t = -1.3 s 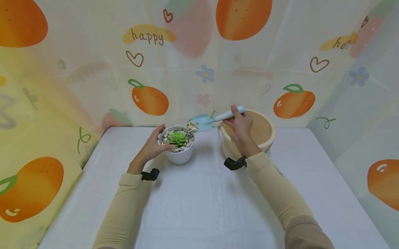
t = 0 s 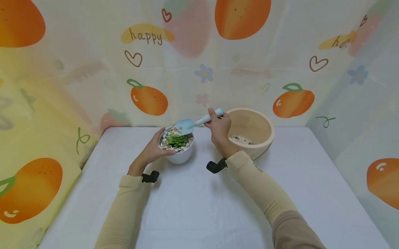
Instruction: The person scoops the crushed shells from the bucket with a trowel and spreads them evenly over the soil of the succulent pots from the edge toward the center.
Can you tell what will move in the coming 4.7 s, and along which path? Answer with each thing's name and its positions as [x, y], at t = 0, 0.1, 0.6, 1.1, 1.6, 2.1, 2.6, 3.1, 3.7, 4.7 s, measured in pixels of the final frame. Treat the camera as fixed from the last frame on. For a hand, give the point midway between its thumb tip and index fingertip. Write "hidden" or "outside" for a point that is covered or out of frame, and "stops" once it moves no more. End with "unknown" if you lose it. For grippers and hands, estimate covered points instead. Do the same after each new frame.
light blue trowel: [196, 123] [194, 124] [191, 123] [187, 124] [188, 122] [190, 121] [195, 121] [204, 119] [214, 117] [236, 112]
right hand: [208, 110] [206, 110] [200, 112] [192, 114] [194, 113] [195, 112] [199, 111] [210, 108] [225, 104] [251, 98]

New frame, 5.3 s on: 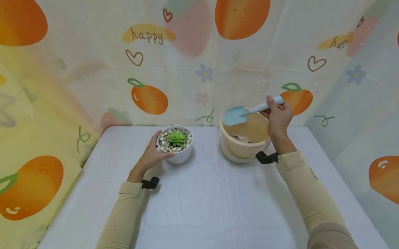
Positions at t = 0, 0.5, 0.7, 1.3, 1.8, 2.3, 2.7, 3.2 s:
light blue trowel: [249, 111] [254, 114] [254, 115] [252, 124] [248, 128] [243, 129] [246, 132] [246, 133]
right hand: [265, 98] [269, 100] [268, 101] [258, 107] [251, 113] [245, 118] [253, 117] [255, 117]

